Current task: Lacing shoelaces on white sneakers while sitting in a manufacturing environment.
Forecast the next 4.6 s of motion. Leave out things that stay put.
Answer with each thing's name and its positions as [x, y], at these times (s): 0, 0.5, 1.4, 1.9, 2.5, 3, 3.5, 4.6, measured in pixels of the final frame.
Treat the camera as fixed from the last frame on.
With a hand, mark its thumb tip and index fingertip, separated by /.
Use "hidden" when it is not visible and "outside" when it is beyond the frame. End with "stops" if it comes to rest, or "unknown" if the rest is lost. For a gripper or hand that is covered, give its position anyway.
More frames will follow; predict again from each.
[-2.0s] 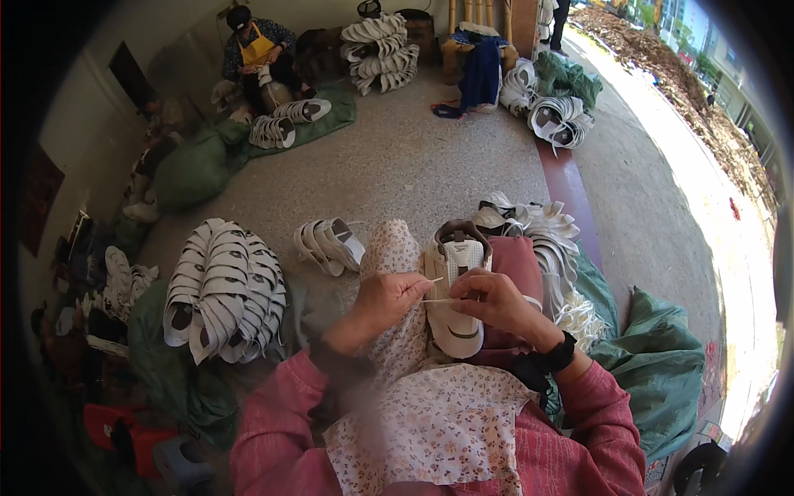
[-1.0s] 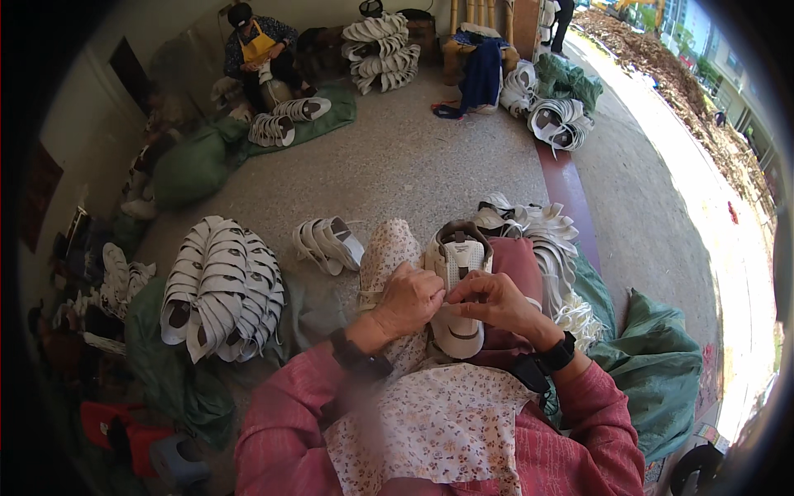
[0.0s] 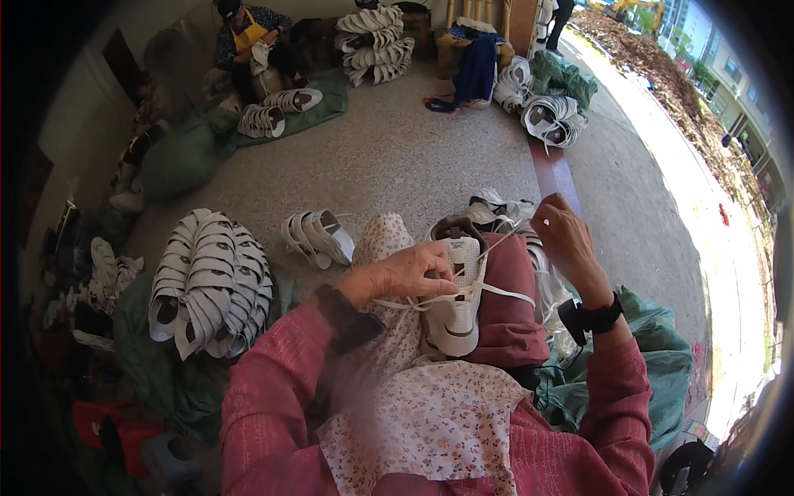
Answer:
flat white shoelace: [469, 288] [469, 278] [479, 276] [460, 281] [467, 284] [467, 282] [470, 287] [448, 281]
left hand: [446, 299]/[443, 289] [444, 301]/[443, 295] [478, 318]/[479, 319] [340, 287]/[336, 286] [470, 271]/[473, 265] [470, 280]/[473, 274] [472, 282]/[473, 276] [418, 311]/[428, 323]
right hand: [528, 231]/[527, 230] [645, 195]/[643, 193] [627, 246]/[623, 236] [552, 235]/[545, 238] [490, 283]/[487, 293] [490, 281]/[489, 260] [486, 280]/[485, 263] [481, 281]/[479, 275]

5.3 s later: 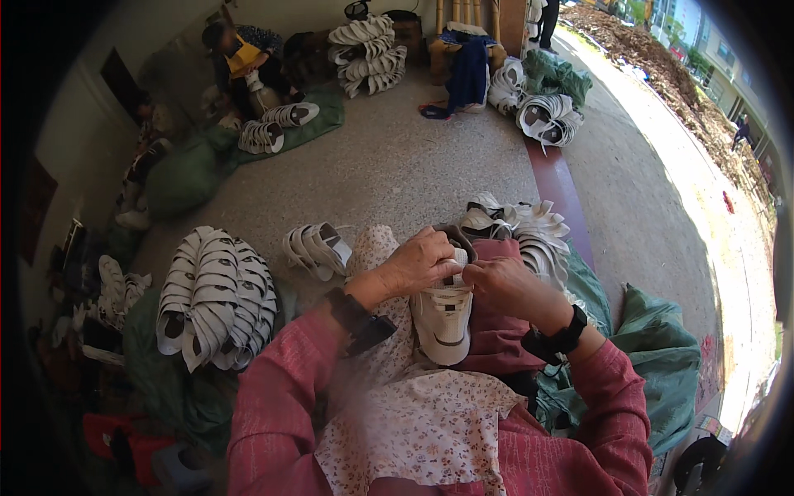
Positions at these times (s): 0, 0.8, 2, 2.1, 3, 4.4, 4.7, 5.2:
flat white shoelace: [447, 290] [445, 291] [448, 290] [452, 290] [428, 299] [438, 300] [494, 291] [504, 296]
left hand: [455, 274]/[453, 262] [457, 266]/[438, 275] [377, 290]/[400, 296] [332, 272]/[346, 266] [338, 276]/[344, 280] [428, 288]/[420, 288] [410, 287]/[399, 293] [412, 289]/[403, 293]
right hand: [479, 287]/[477, 282] [474, 295]/[479, 289] [515, 266]/[506, 269] [604, 266]/[592, 280] [452, 305]/[448, 292] [443, 313]/[436, 301] [442, 330]/[435, 309] [444, 323]/[433, 308]

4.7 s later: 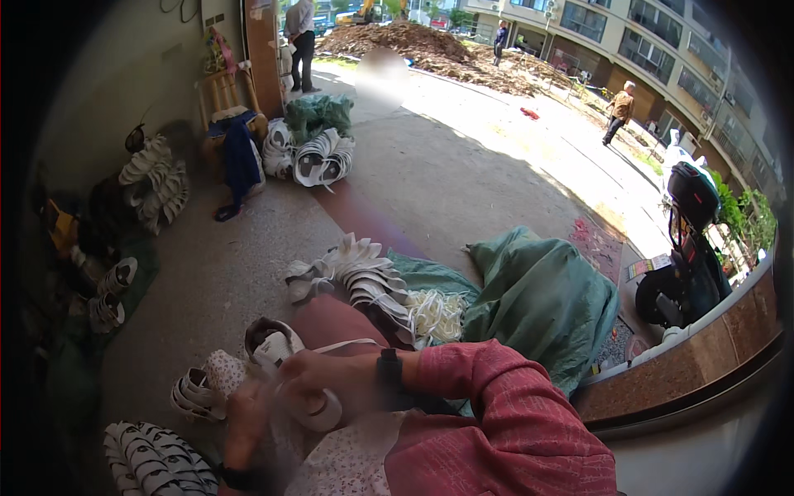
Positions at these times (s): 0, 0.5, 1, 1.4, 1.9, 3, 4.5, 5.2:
white sneaker with brown lining: [288, 370] [294, 367] [294, 368] [299, 380] [299, 377] [295, 376] [297, 377] [297, 387]
flat white shoelace: [329, 347] [339, 345] [334, 347] [281, 363] [295, 365] [306, 358] [310, 354] [289, 374]
left hand: [267, 386]/[264, 395] [270, 386]/[267, 393] [268, 379]/[260, 366] [270, 378]/[266, 366] [276, 388]/[272, 378] [289, 386]/[289, 384] [284, 369]/[277, 364] [257, 373]/[263, 360]
right hand: [305, 406]/[291, 392] [300, 400]/[288, 392] [291, 397]/[278, 392] [289, 377]/[281, 368] [300, 293]/[305, 290] [380, 201]/[377, 202] [363, 320]/[364, 316] [298, 371]/[287, 369]

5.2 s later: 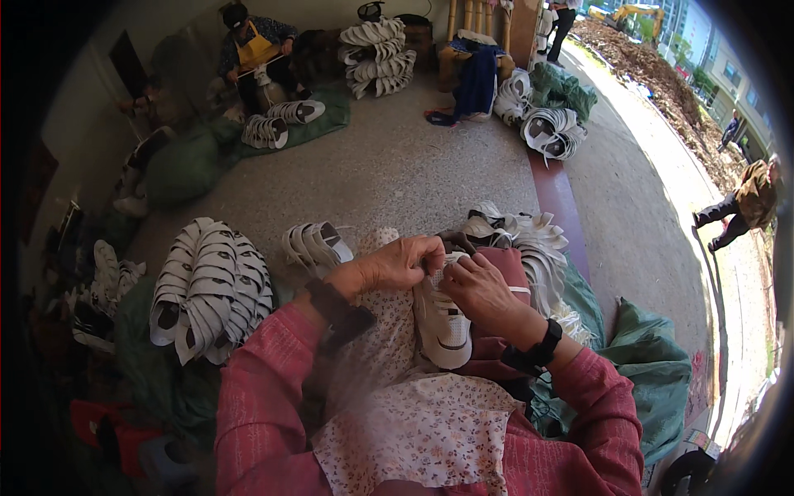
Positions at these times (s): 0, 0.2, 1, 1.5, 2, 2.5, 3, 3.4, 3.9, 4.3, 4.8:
flat white shoelace: [447, 295] [443, 296] [449, 296] [455, 296] [464, 290] [466, 291] [463, 291] [465, 292] [459, 297] [454, 300] [464, 288]
left hand: [418, 274]/[433, 267] [421, 275]/[433, 268] [229, 261]/[249, 297] [166, 265]/[183, 254] [440, 283]/[440, 276] [436, 278]/[435, 279] [434, 283]/[433, 281] [442, 287]/[438, 284] [445, 287]/[448, 280] [442, 282]/[449, 267] [447, 256]/[445, 236]
right hand: [455, 297]/[448, 289] [450, 293]/[447, 286] [503, 267]/[496, 281] [572, 248]/[559, 268] [656, 289]/[651, 286] [638, 292]/[636, 291] [624, 294]/[621, 293] [561, 290]/[558, 311] [478, 287]/[477, 283] [476, 291]/[477, 286] [591, 222]/[587, 225]

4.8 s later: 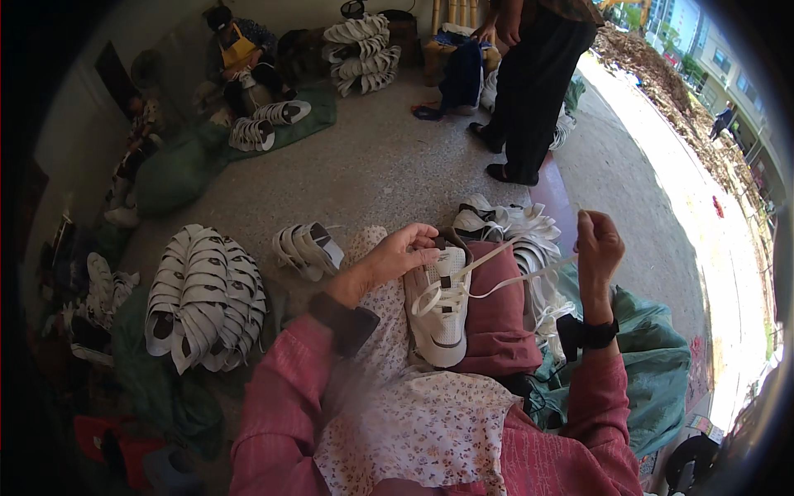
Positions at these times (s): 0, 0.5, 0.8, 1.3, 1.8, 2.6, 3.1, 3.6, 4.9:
flat white shoelace: [457, 285] [464, 287] [460, 286] [447, 295] [446, 297] [466, 282] [493, 283] [507, 289] [471, 284]
left hand: [437, 254]/[435, 233] [431, 280]/[453, 243] [427, 281]/[438, 231] [432, 277]/[426, 270] [432, 286]/[427, 282] [439, 266]/[441, 238] [496, 340]/[510, 312] [495, 358]/[490, 354] [438, 250]/[434, 225]
right hand: [583, 214]/[580, 217] [627, 286]/[624, 290] [595, 283]/[588, 286] [463, 287]/[461, 281] [462, 288]/[461, 282] [531, 272]/[531, 280] [553, 312]/[532, 330] [487, 326]/[489, 312] [677, 322]/[673, 312]

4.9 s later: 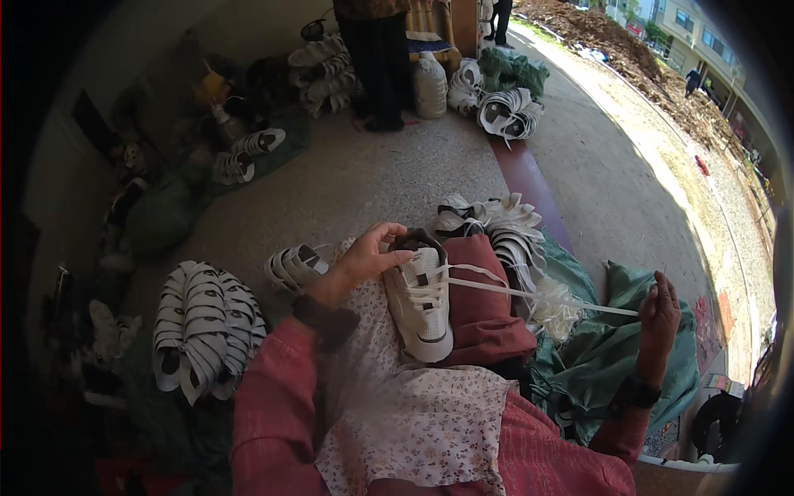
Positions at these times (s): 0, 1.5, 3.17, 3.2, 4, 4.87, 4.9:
flat white shoelace: [449, 281] [427, 292] stops
left hand: [409, 253]/[404, 230] [413, 289]/[424, 252] [412, 287]/[422, 252] [412, 287]/[421, 253] [416, 284]/[415, 235] [403, 286]/[400, 284] [398, 285]/[395, 283]
right hand: [664, 283]/[657, 274] [440, 287]/[442, 284] [444, 290]/[441, 277] [444, 291]/[441, 277] [436, 291]/[429, 284] [430, 282]/[431, 273] [430, 281]/[432, 272]

